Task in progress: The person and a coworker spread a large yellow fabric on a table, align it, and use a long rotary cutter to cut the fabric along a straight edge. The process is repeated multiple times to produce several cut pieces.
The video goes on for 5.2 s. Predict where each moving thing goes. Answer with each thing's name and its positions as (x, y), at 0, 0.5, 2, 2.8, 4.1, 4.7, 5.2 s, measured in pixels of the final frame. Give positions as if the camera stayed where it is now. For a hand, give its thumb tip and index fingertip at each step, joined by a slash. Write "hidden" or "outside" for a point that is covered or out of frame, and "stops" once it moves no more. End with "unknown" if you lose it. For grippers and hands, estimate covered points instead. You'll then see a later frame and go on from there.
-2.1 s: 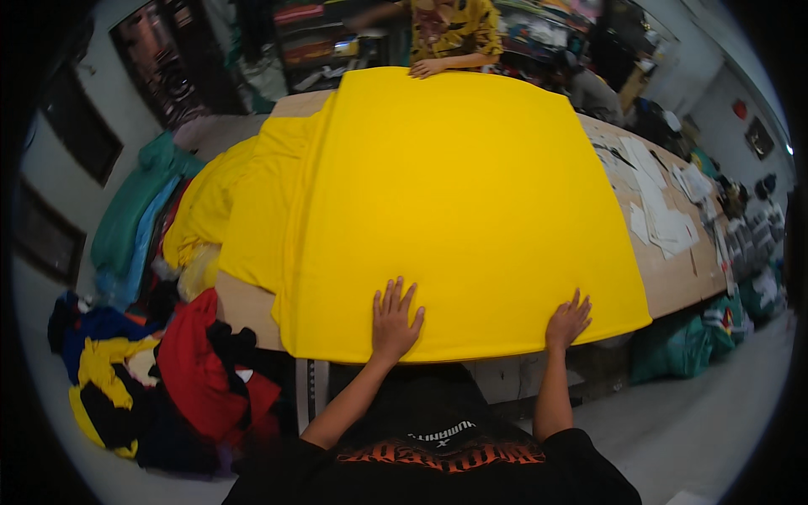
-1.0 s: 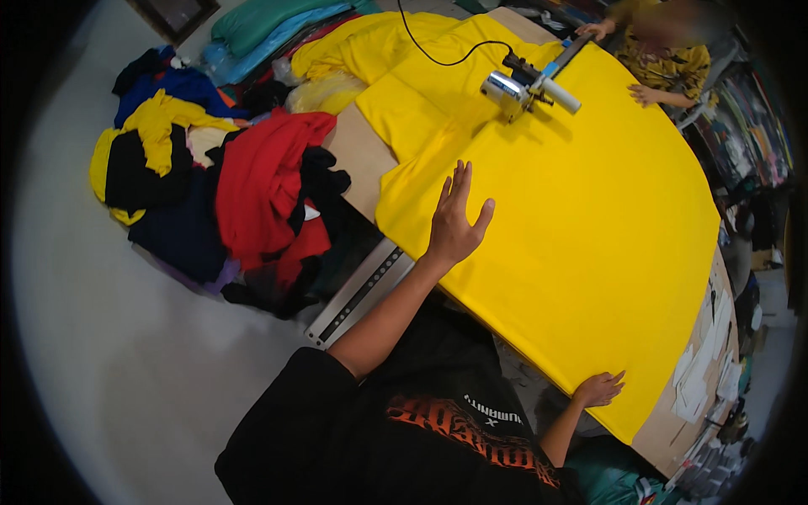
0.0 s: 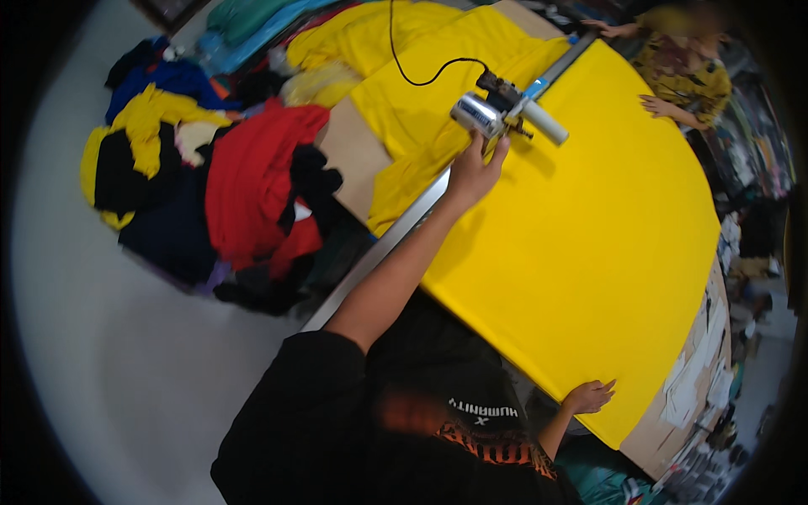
large yellow fabric: (410, 88) (410, 88) (410, 88) (436, 84) (591, 174) (676, 266) (675, 345)
electric rotary cutter: (497, 111) (573, 7) stops
long metal cutter rail: (407, 223) (407, 223) (487, 148) (411, 267) stops
left hand: (508, 147)/(483, 132) (541, 263)/(553, 254) (327, 257)/(320, 288) (391, 194)/(373, 195) (595, 393)/(572, 395) (632, 260)/(628, 251) (575, 285)/(567, 263)
right hand: (603, 385)/(616, 382) (596, 385)/(610, 383) (449, 263)/(460, 235) (572, 332)/(590, 325) (597, 363)/(589, 350) (669, 459)/(670, 442) (646, 434)/(645, 423)

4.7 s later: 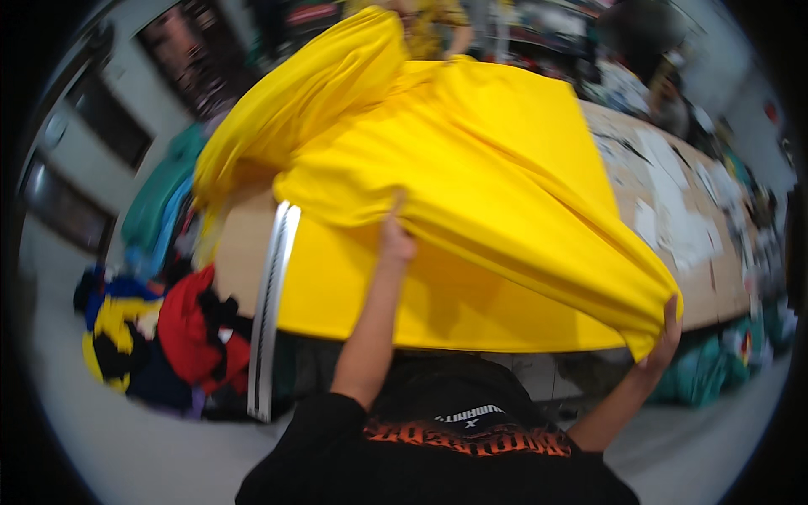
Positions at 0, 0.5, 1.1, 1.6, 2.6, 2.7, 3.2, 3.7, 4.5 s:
large yellow fabric: (423, 158) (525, 205) (466, 220) (441, 230) (488, 206) (495, 204) (497, 195) (514, 188) (518, 226)
left hand: (405, 194)/(412, 190) (362, 253)/(365, 244) (658, 396)/(669, 393) (617, 449)/(631, 434) (335, 279)/(315, 277) (327, 283)/(305, 282) (306, 245)/(308, 246) (243, 230)/(250, 230) (264, 306)/(267, 307)
right hand: (672, 297)/(658, 281) (634, 301)/(629, 293) (611, 319)/(618, 318) (618, 330)/(620, 331) (612, 337)/(616, 341) (612, 341)/(614, 347) (638, 314)/(632, 315) (687, 276)/(680, 279) (644, 330)/(642, 332)

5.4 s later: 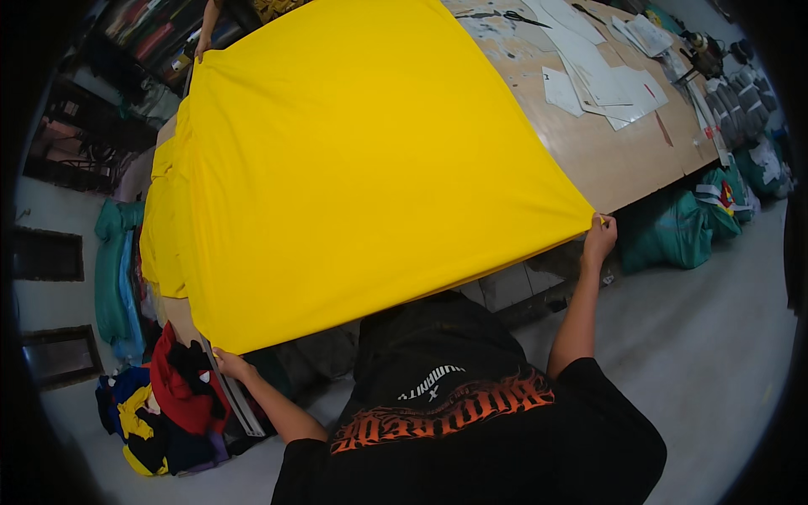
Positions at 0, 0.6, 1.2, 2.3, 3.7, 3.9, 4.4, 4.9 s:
large yellow fabric: (360, 177) (353, 177) (355, 164) (274, 214) (276, 208) (284, 210) (276, 213) (264, 195)
left hand: (214, 348)/(222, 344) (220, 351)/(231, 351) (212, 347)/(210, 354) (207, 328)/(199, 334) (189, 354)/(189, 348) (200, 357)/(200, 352) (215, 327)/(229, 326) (208, 333)/(209, 328)
right hand: (597, 215)/(597, 219) (590, 228)/(592, 232) (585, 225)/(590, 227) (586, 206)/(595, 204) (463, 212)/(477, 192) stops

